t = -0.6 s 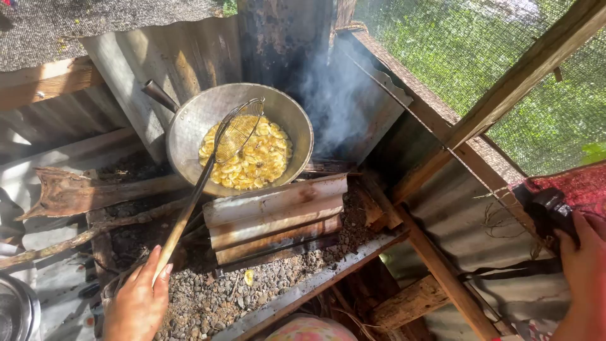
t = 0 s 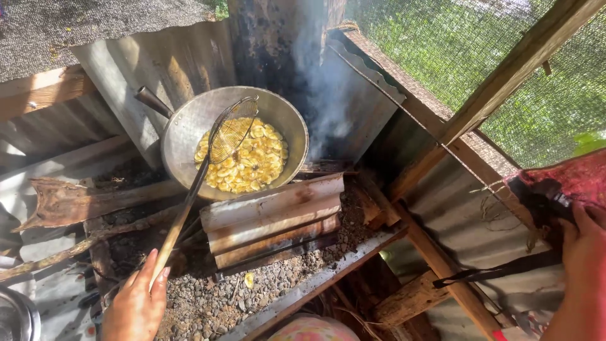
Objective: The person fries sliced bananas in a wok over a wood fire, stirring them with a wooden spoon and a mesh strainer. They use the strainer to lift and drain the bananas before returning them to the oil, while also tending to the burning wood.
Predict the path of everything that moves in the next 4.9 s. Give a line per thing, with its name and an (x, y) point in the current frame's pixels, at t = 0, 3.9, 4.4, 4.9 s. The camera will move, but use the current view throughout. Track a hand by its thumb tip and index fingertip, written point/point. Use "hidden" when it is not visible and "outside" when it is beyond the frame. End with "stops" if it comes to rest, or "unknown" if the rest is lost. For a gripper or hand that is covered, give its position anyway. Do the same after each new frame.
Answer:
left hand: (166, 275)/(153, 251) (176, 267)/(163, 248) (175, 272)/(162, 252) (180, 267)/(168, 248)

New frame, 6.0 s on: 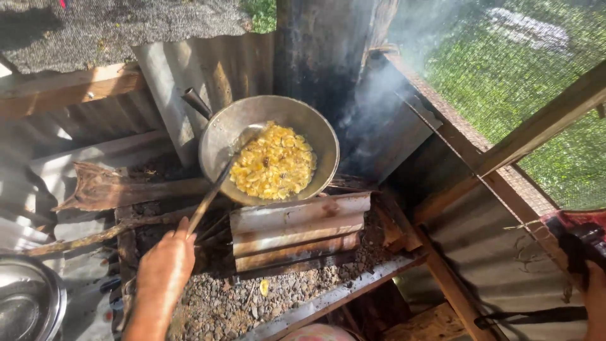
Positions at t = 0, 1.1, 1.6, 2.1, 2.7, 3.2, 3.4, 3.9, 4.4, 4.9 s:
wire mesh strainer with long wooden handle: (222, 178) (241, 183) (242, 185) (234, 180) (252, 158) (299, 138) (322, 142) (317, 141) (343, 161) (319, 182)
batch of yellow banana slices: (273, 163) (270, 165) (267, 165) (266, 164) (263, 166) (263, 166) (263, 166) (253, 167) (262, 168) (254, 170)
left hand: (192, 236)/(182, 226) (185, 266)/(180, 234) (189, 269)/(180, 241) (187, 269)/(176, 242) (254, 245)/(256, 241) (333, 237)/(324, 209) (333, 244)/(332, 223) (310, 247)/(307, 224) (249, 292)/(230, 271) (149, 339)/(125, 316)

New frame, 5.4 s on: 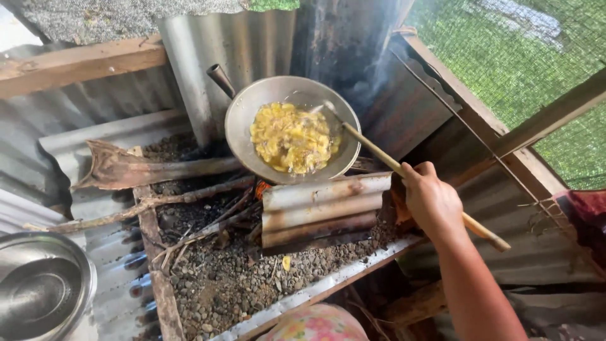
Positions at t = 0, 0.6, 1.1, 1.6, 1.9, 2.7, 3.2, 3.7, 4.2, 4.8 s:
wire mesh strainer with long wooden handle: (365, 142) (337, 151) (351, 166) (376, 145) (359, 137) (355, 164) (351, 147) (344, 155) (359, 157) (360, 139)
batch of yellow banana slices: (293, 138) (287, 150) (300, 138) (305, 143) (297, 151) (306, 135) (298, 144) (308, 138) (303, 142) (296, 151)
left hand: (213, 307)/(200, 274) (336, 211)/(340, 202) (379, 220)/(379, 206) (394, 211)/(388, 196) (390, 209)/(379, 192) (386, 218)/(378, 202) (382, 208)/(376, 192) (379, 205)/(375, 188) (389, 213)/(384, 199) (385, 205)/(376, 192)
right hand: (407, 184)/(404, 170) (371, 183)/(364, 169) (406, 211)/(390, 187) (405, 192)/(396, 168) (387, 183)/(380, 163) (402, 211)/(390, 188) (388, 185)/(379, 166) (387, 203)/(379, 179) (405, 204)/(397, 184) (388, 179)/(380, 165)

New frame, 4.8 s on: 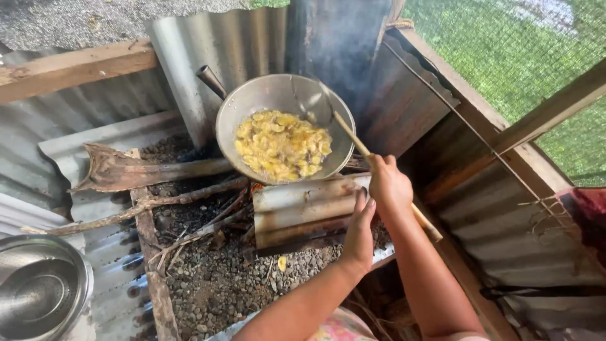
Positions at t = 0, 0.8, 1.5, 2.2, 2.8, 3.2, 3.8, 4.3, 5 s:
wire mesh strainer with long wooden handle: (348, 131) (349, 153) (338, 139) (347, 151) (350, 131) (332, 148) (368, 129) (350, 129) (356, 128)
left hand: (372, 199)/(365, 186) (384, 206)/(383, 186) (369, 194)/(360, 182) (380, 202)/(378, 184) (373, 197)/(364, 183) (368, 198)/(359, 184) (376, 203)/(366, 189) (366, 198)/(357, 183) (373, 193)/(363, 179)
right hand: (377, 172)/(370, 158) (396, 196)/(387, 178) (372, 175)/(366, 160) (392, 193)/(384, 175) (376, 171)/(371, 156) (373, 191)/(364, 169) (399, 174)/(393, 160) (375, 168)/(370, 153) (382, 175)/(379, 158)

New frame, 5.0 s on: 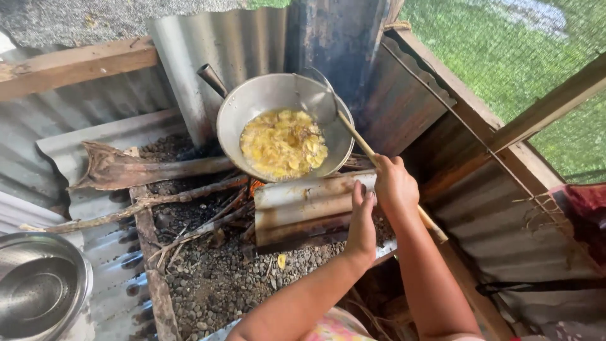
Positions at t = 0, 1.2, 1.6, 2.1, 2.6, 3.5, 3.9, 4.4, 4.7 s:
wire mesh strainer with long wooden handle: (353, 131) (326, 144) (335, 160) (359, 137) (351, 137) (342, 158) (360, 136) (349, 130) (344, 125)
left hand: (369, 193)/(360, 181) (361, 199)/(354, 183) (367, 199)/(362, 182) (377, 205)/(375, 188) (367, 205)/(363, 189) (372, 212)/(384, 212) (368, 208)/(372, 194) (364, 203)/(364, 189) (362, 198)/(358, 185)
right hand: (378, 176)/(375, 161) (368, 186)/(363, 170) (382, 201)/(371, 182) (399, 181)/(392, 166) (375, 176)/(371, 161) (383, 206)/(376, 185) (390, 185)/(386, 168) (376, 171)/(369, 156) (375, 168)/(370, 153)

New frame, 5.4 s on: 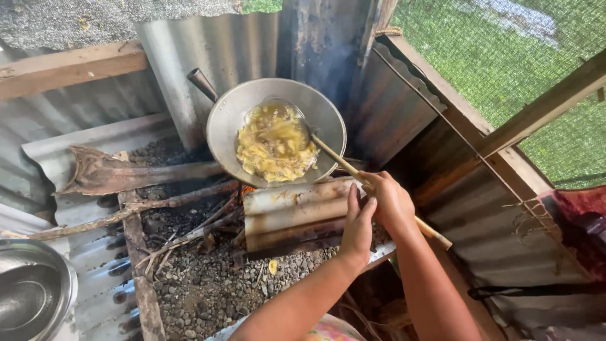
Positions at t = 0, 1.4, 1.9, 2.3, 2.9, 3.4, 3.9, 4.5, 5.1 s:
wire mesh strainer with long wooden handle: (331, 153) (350, 156) (345, 141) (326, 157) (345, 150) (343, 134) (317, 164) (356, 131) (320, 147)
batch of yellow banana slices: (276, 142) (280, 147) (277, 157) (282, 151) (282, 152) (268, 154) (281, 150) stops
left hand: (374, 199)/(356, 184) (376, 212)/(366, 192) (366, 215)/(358, 195) (361, 212)/(354, 194) (363, 216)/(356, 196) (359, 209)/(354, 190) (353, 208)/(349, 191) (363, 206)/(357, 189) (357, 204)/(350, 188)
right hand: (369, 191)/(362, 171) (395, 193)/(385, 177) (377, 178)/(368, 165) (375, 195)/(364, 178) (386, 187)/(376, 173) (373, 175)/(364, 161) (357, 201)/(347, 180) (385, 172)/(379, 158) (356, 171)/(352, 164)

